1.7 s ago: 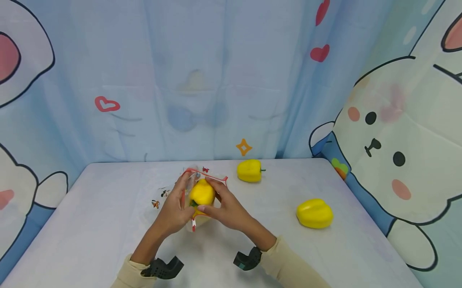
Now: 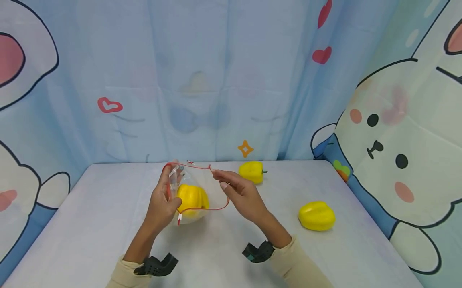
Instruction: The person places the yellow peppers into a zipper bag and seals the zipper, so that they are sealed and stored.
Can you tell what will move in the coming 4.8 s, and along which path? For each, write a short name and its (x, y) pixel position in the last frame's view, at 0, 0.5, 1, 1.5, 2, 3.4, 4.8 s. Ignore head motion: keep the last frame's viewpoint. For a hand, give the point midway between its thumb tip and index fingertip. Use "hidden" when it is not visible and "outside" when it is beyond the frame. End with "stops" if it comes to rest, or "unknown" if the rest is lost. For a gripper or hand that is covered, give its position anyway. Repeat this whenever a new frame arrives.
yellow bell pepper: (251, 172) (251, 172) (251, 172) (251, 172) (250, 173) (243, 171) (234, 172)
right hand: (231, 178) (241, 174) (252, 170) (270, 165) (271, 165) (263, 165) (260, 165)

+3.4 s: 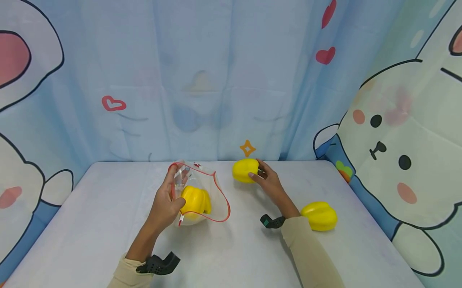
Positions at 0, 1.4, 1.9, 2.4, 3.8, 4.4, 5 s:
yellow bell pepper: (196, 202) (196, 202) (194, 202) (191, 203) (187, 209) stops
yellow bell pepper: (245, 170) (239, 170) (225, 182) (216, 191) (202, 193) stops
right hand: (265, 165) (262, 165) (249, 176) (237, 185) (219, 192) (221, 192) (221, 187)

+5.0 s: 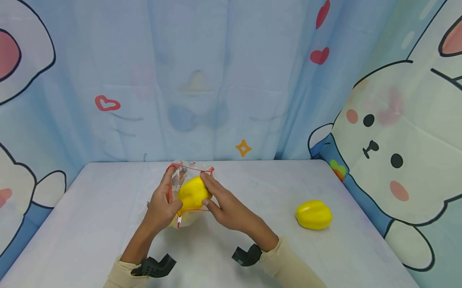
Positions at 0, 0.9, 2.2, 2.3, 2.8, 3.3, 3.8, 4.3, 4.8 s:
right hand: (216, 187) (219, 184) (233, 185) (237, 184) (253, 188) (276, 191) (297, 192) (319, 194) (330, 195)

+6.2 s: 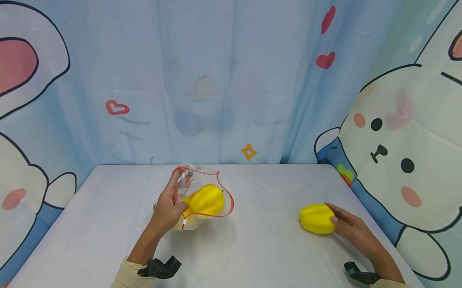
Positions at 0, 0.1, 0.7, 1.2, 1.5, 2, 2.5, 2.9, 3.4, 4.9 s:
yellow bell pepper: (318, 219) (315, 219) (294, 212) (272, 207) (262, 202) (249, 193) (229, 191) (215, 192) (205, 195) (197, 192)
right hand: (336, 207) (333, 207) (314, 201) (293, 198) (285, 194) (275, 186) (257, 184) (243, 185) (231, 187) (216, 189)

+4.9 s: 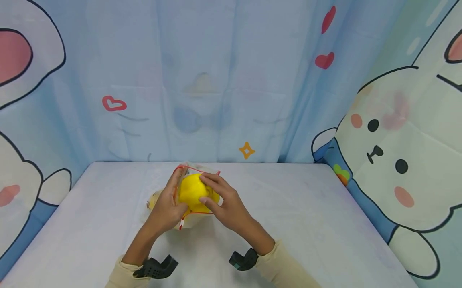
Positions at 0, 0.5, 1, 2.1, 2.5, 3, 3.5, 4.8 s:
clear zipper bag with red seal: (190, 198) (189, 198) (190, 199) (192, 198) (193, 199) (192, 200) (196, 202) (205, 197)
yellow bell pepper: hidden (202, 207) (204, 208) (204, 206) (206, 206) (206, 207) (212, 205) (218, 204)
left hand: (200, 182) (200, 183) (202, 184) (196, 183) (197, 183) (207, 186) (197, 193) (198, 190)
right hand: (214, 188) (210, 184) (216, 182) (228, 179) (225, 185) (235, 178) (245, 171) (259, 166)

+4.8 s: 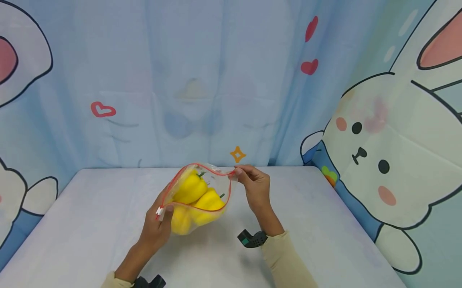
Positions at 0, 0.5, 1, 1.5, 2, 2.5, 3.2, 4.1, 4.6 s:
yellow bell pepper: (208, 207) (211, 205) (213, 206) (213, 206) (213, 208) (215, 213) (215, 214) (211, 214) (210, 213)
yellow bell pepper: (190, 187) (196, 182) (197, 184) (196, 185) (198, 189) (200, 189) (197, 194) hidden hidden
left hand: (189, 193) (186, 187) (187, 180) (177, 177) (176, 178) (180, 179) stops
right hand: (248, 168) (255, 165) (259, 163) (260, 163) (261, 164) (266, 156) (199, 166) (172, 175) (173, 176)

